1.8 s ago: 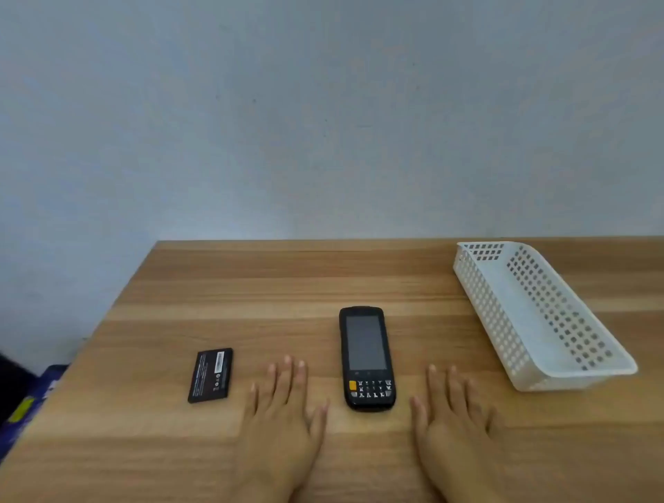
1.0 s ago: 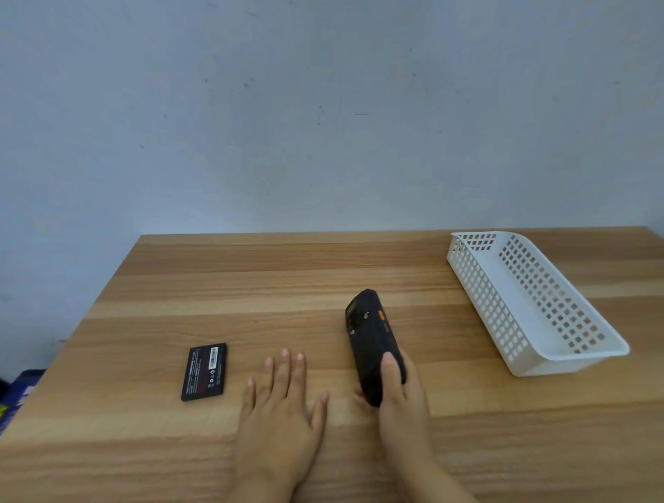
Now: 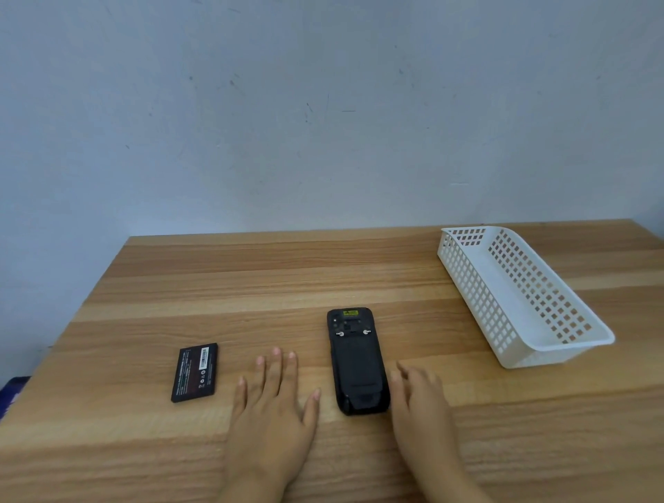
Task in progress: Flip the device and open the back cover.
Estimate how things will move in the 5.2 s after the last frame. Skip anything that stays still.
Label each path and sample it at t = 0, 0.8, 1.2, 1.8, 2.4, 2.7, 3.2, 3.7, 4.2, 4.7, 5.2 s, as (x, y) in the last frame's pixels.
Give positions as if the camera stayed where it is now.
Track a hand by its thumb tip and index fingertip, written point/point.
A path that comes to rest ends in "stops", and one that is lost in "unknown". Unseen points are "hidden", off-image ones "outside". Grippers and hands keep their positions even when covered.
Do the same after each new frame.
right hand: (394, 370)/(397, 353) (407, 363)/(413, 329) (407, 364)/(412, 330) (406, 363)/(409, 331) (373, 331)/(367, 308) (372, 324)/(355, 310) (370, 321)/(349, 303) (367, 319)/(348, 303) (365, 319)/(350, 306) (364, 318)/(343, 303) (361, 321)/(343, 304)

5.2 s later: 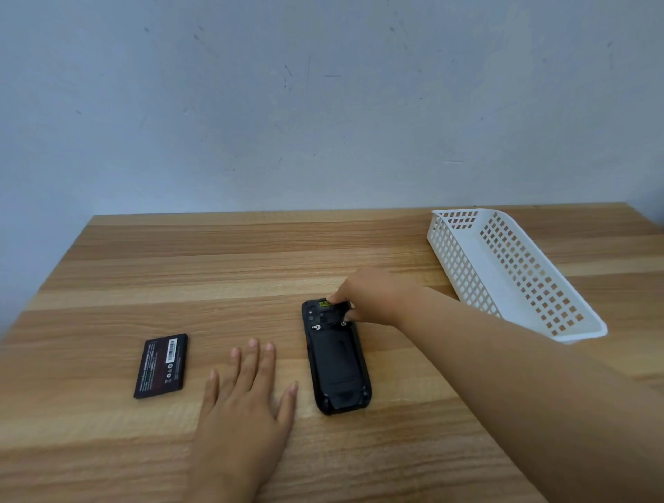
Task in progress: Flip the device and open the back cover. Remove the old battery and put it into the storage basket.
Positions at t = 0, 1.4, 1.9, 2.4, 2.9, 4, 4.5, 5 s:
black back cover: (337, 361) (337, 361) (337, 361) (337, 361) (338, 366) (344, 360) (435, 371) (441, 378)
left hand: (292, 384)/(269, 336) (289, 383)/(264, 334) (291, 383)/(268, 340) (288, 385)/(265, 335) (321, 406)/(290, 352) (322, 414)/(292, 338) stops
right hand: (342, 309)/(325, 291) (339, 303)/(316, 302) (351, 323)/(309, 321) (345, 335)/(321, 321) (325, 406)/(349, 330) (344, 333)/(339, 313) (442, 404)/(425, 391) (468, 420)/(430, 402)

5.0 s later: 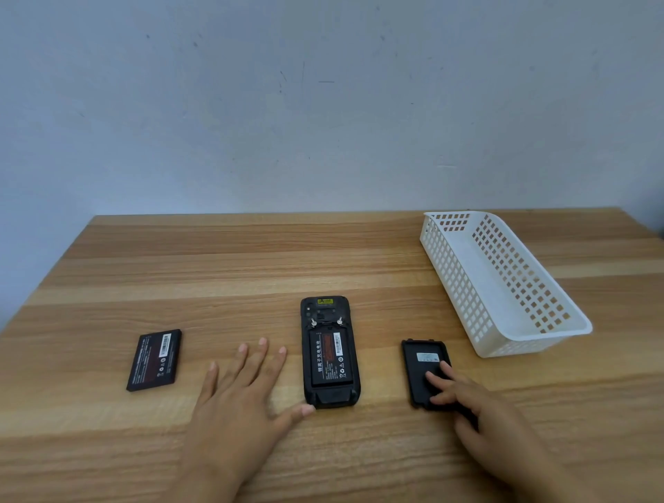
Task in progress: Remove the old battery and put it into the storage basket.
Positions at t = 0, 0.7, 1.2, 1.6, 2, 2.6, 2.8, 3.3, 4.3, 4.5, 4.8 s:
black labeled battery: (331, 356) (331, 356) (328, 355) (327, 345) (332, 335) (356, 362) (362, 367) (506, 225) (483, 282) stops
left hand: (310, 404)/(281, 337) (308, 405)/(282, 335) (309, 402)/(282, 337) (308, 403)/(282, 335) (288, 397)/(271, 336) (348, 383)/(347, 347) (347, 385)/(352, 351) (319, 387)/(280, 307) (321, 413)/(283, 345) stops
right hand: (456, 417)/(417, 397) (327, 375)/(322, 318) (334, 377)/(338, 355) (330, 338)/(339, 331) (344, 340)/(340, 333) (364, 376)/(363, 354) (370, 378)/(369, 357) (518, 238)/(512, 233) (470, 292)/(492, 293) (480, 292)/(494, 294) (470, 275)/(492, 282)

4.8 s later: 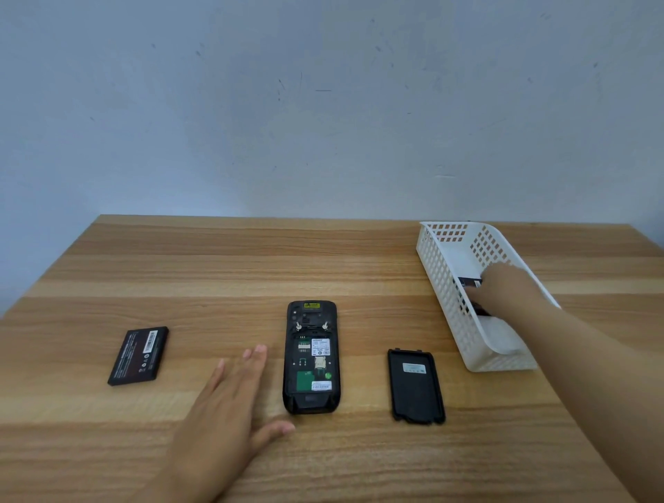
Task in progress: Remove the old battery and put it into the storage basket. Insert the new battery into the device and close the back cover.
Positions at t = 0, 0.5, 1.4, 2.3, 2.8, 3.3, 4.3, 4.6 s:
black labeled battery: (138, 356) (138, 356) (141, 350) (193, 338) (289, 323) (314, 334) (312, 370) (311, 360)
left hand: (296, 420)/(266, 346) (287, 405)/(239, 353) (181, 351)/(106, 324) (214, 346)/(175, 309) (308, 354)/(269, 275) (300, 343)/(298, 325) (302, 371)/(297, 358) (306, 382)/(306, 351)
right hand: (462, 286)/(485, 294) (374, 366)/(395, 321) (371, 374)/(392, 334) (361, 353)/(386, 319) (294, 350)/(288, 333) (327, 349)/(313, 324) (322, 361)/(326, 352) (309, 370)/(324, 340)

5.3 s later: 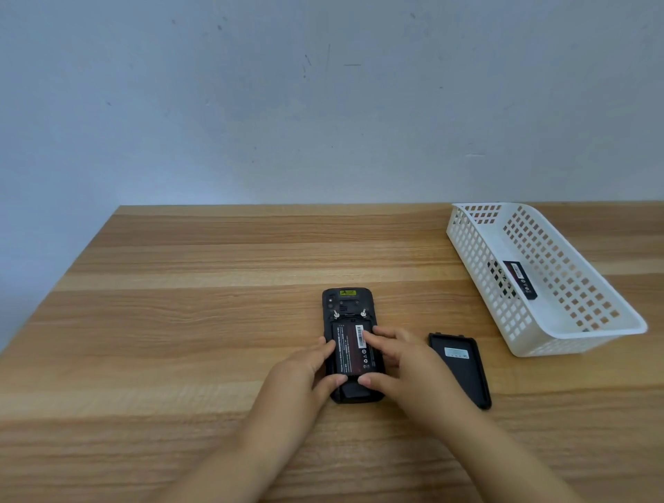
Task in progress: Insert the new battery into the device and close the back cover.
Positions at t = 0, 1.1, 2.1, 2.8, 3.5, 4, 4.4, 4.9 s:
black back cover: (462, 369) (462, 369) (466, 381) (403, 375) (366, 328) (360, 341) (360, 342) (358, 347)
black labeled battery: (354, 347) (353, 349) (363, 375) (363, 375) (363, 375) hidden hidden hidden
left hand: (342, 366)/(336, 323) (343, 366)/(346, 347) (363, 442)/(355, 353) (365, 330)/(383, 352) (344, 324)/(349, 315) (339, 350)/(340, 326) (340, 355)/(339, 330) (359, 404)/(325, 311)
right hand: (355, 367)/(356, 316) (361, 379)/(360, 364) (473, 375)/(506, 401) (424, 350)/(421, 342) (379, 334)/(381, 283) (370, 346)/(378, 282) (369, 350)/(369, 288) (369, 353)/(369, 295)

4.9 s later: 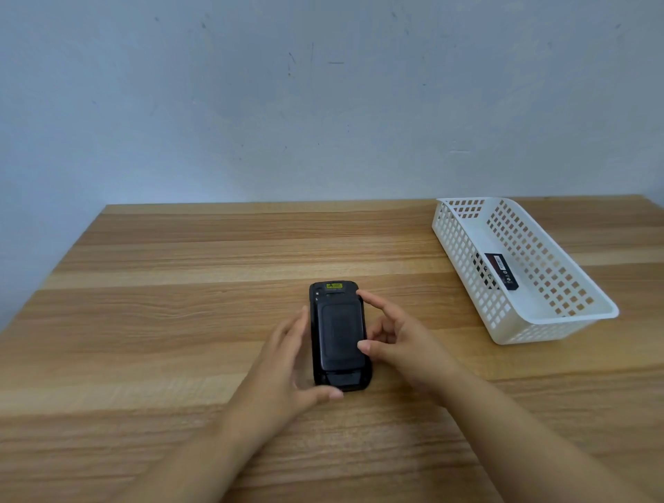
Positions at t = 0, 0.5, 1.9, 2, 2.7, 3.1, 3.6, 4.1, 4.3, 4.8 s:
left hand: (344, 392)/(311, 302) (340, 398)/(324, 312) (345, 394)/(329, 323) (346, 395)/(328, 324) (344, 394)/(327, 325) (345, 396)/(325, 322) (340, 393)/(325, 323) (340, 394)/(325, 323) (345, 392)/(326, 323) (341, 389)/(327, 297)
right hand: (355, 343)/(354, 286) (344, 384)/(349, 288) (343, 386)/(348, 296) (343, 384)/(348, 296) (347, 389)/(349, 304) (349, 389)/(345, 290) (349, 388)/(346, 290) (347, 387)/(349, 300) stops

